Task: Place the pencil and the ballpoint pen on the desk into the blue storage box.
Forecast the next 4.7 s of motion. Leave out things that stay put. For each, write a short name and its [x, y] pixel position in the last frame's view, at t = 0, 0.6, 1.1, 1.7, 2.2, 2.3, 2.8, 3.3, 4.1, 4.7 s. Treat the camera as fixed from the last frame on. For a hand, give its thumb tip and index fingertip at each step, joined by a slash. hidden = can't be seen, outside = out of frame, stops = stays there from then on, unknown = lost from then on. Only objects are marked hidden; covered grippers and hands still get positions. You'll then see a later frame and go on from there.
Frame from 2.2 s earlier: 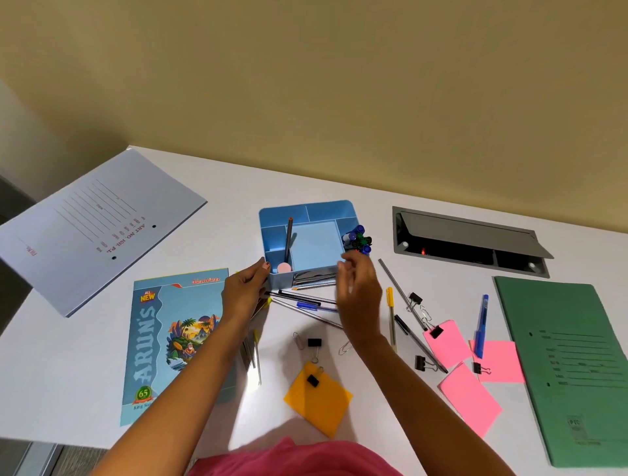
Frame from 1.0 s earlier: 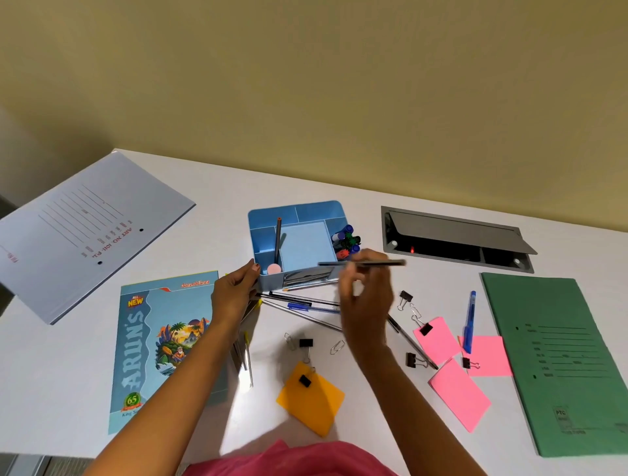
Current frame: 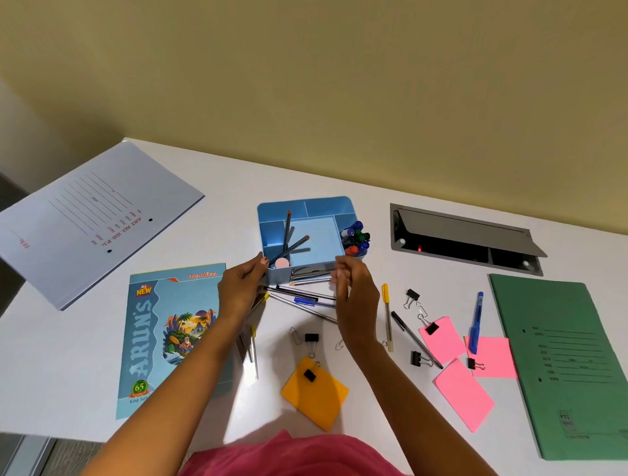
dark striped pencil: [312, 293] [320, 299] [328, 281] [281, 250] [289, 244] [289, 244] [289, 244] [289, 244] hidden hidden
dark striped pencil: [320, 281] [320, 281] [320, 281] [320, 281] [320, 281] [328, 282] [337, 304] [329, 250] [290, 244] [290, 244]
dark striped pencil: [291, 293] [291, 293] [291, 293] [291, 293] [291, 293] [291, 293] [291, 293] [291, 293] [291, 293] [303, 314]
right hand: [344, 269]/[339, 259] [324, 322]/[324, 306] [324, 287]/[326, 291] [282, 244]/[286, 236] [343, 290]/[335, 280] [350, 300]/[345, 278] [373, 318]/[362, 307] [297, 256]/[299, 251] [303, 263]/[301, 260] [306, 316]/[312, 319]

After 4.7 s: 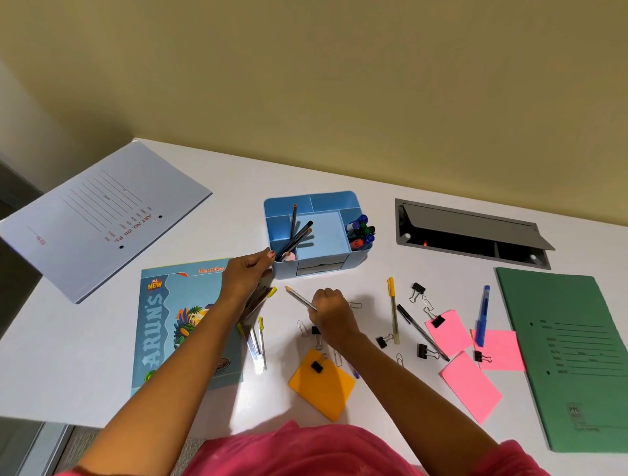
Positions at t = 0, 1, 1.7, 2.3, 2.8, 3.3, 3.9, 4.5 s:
dark striped pencil: [309, 304] [287, 240] [296, 239] [296, 239] [296, 239] hidden hidden hidden
dark striped pencil: [312, 301] [312, 301] [320, 312] [333, 315] [348, 252] [296, 224] [288, 238] [289, 236]
right hand: [313, 310]/[319, 313] [303, 232]/[302, 211] [321, 332]/[328, 324] [340, 317]/[345, 319] [361, 261]/[358, 259] [291, 231]/[295, 229] [305, 231]/[306, 222] [268, 262]/[302, 214]

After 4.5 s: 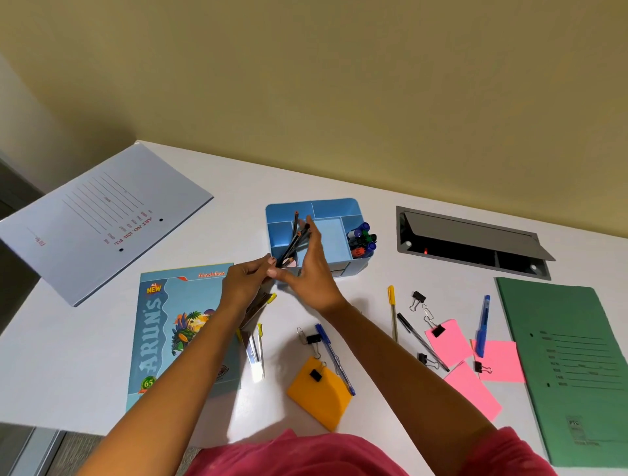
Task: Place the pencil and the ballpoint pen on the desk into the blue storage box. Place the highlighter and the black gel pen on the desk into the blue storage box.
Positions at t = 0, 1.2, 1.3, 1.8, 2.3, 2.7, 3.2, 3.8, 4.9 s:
dark striped pencil: [294, 231] [278, 253] [278, 253] [278, 253] [278, 253] hidden hidden hidden hidden
bunch of yellow-capped pens: [255, 349] [255, 349] [255, 349] [251, 344] [284, 332] [347, 313] [386, 297] [388, 266] [293, 248]
left hand: [273, 259]/[274, 260] [274, 258]/[275, 258] [273, 259]/[274, 257] [272, 263]/[281, 269] [272, 262]/[284, 272] [275, 270]/[288, 268] [315, 288]/[312, 290] [273, 247]/[262, 256] [281, 275]/[286, 288]
right hand: [269, 268]/[304, 220] [279, 271]/[298, 235] [294, 271]/[308, 248] [250, 354]/[261, 332] [294, 343]/[290, 337] [333, 317]/[346, 307] [374, 302]/[393, 281] [374, 272]/[399, 251] [288, 260]/[292, 253]

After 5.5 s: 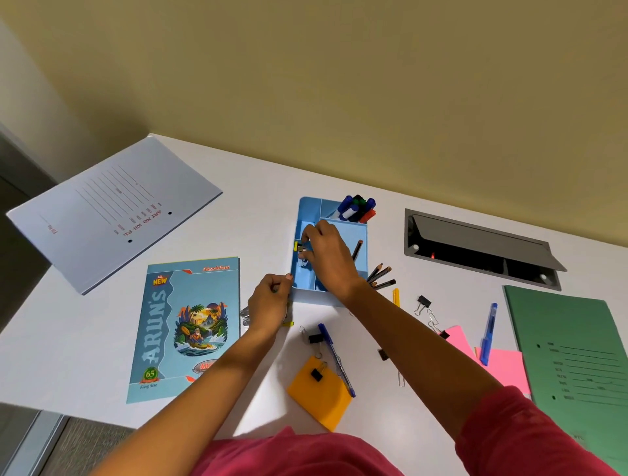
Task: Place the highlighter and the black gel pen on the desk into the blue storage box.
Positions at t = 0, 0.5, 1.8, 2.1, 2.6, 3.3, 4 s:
bunch of yellow-capped pens: [246, 312] [246, 312] [266, 307] [265, 306] [271, 304] [274, 307] [287, 270]
left hand: [287, 272]/[288, 282] [289, 272]/[291, 284] [261, 348]/[256, 316] [262, 328]/[251, 311] [271, 314]/[251, 298] [260, 313]/[258, 307] [277, 282]/[277, 273]
right hand: [307, 253]/[307, 237] [326, 238]/[327, 224] [302, 292]/[292, 286] [298, 297]/[293, 297] [300, 299]/[296, 298] [307, 306]/[301, 306] [302, 262]/[297, 254]

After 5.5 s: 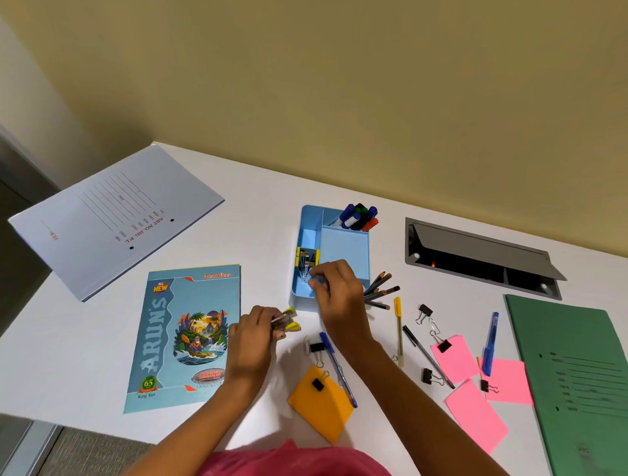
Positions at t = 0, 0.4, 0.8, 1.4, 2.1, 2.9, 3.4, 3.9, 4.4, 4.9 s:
bunch of yellow-capped pens: [282, 320] [297, 295] [307, 265] [304, 274] stops
blue-capped ballpoint pen: [339, 369] [339, 369] [339, 369] [339, 369] [339, 361] [340, 352] [341, 280] [351, 293] stops
yellow pen: [399, 331] [399, 331] [399, 331] [399, 331] [399, 331] [399, 331] [399, 331] [399, 331] [398, 329] [473, 304]
left hand: [280, 341]/[277, 321] [299, 302]/[295, 287] [294, 282]/[287, 269] stops
right hand: [316, 277]/[314, 273] [301, 291]/[299, 277] [323, 271]/[304, 250] [315, 286]/[309, 271] [322, 345]/[318, 335] [338, 355]/[341, 352] [336, 274]/[337, 273] [351, 303]/[346, 284] [398, 343]/[403, 346] [452, 297]/[450, 298]

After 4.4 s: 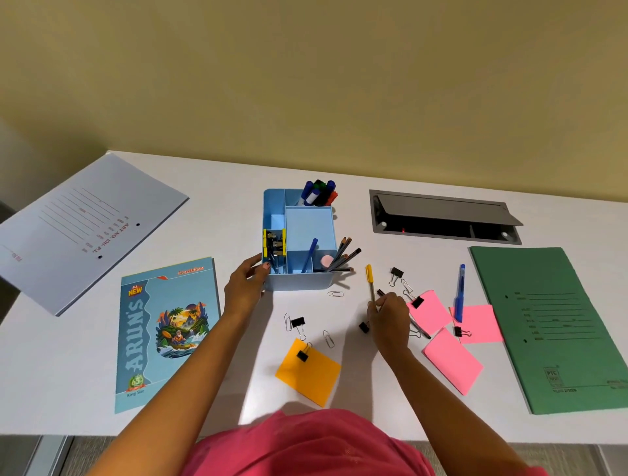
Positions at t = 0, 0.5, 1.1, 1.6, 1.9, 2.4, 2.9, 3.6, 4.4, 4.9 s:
yellow pen: [373, 293] [425, 252] [305, 248] [305, 255] stops
black gel pen: [410, 321] [410, 321] [410, 321] [410, 321] [400, 317] [390, 226] [309, 247] [300, 254] stops
translucent blue gel pen: [459, 293] [459, 293] [459, 293] [459, 293] [459, 293] [459, 293] [459, 293] [447, 270] [429, 237] [310, 258]
right hand: [374, 307]/[380, 308] [403, 247]/[401, 248] [303, 246]/[307, 243] [391, 287]/[391, 272] [388, 308]/[388, 304] [398, 235]/[401, 227] [314, 280]/[304, 259] [444, 288]/[445, 264] [448, 246]/[447, 242] [337, 265]/[319, 254]

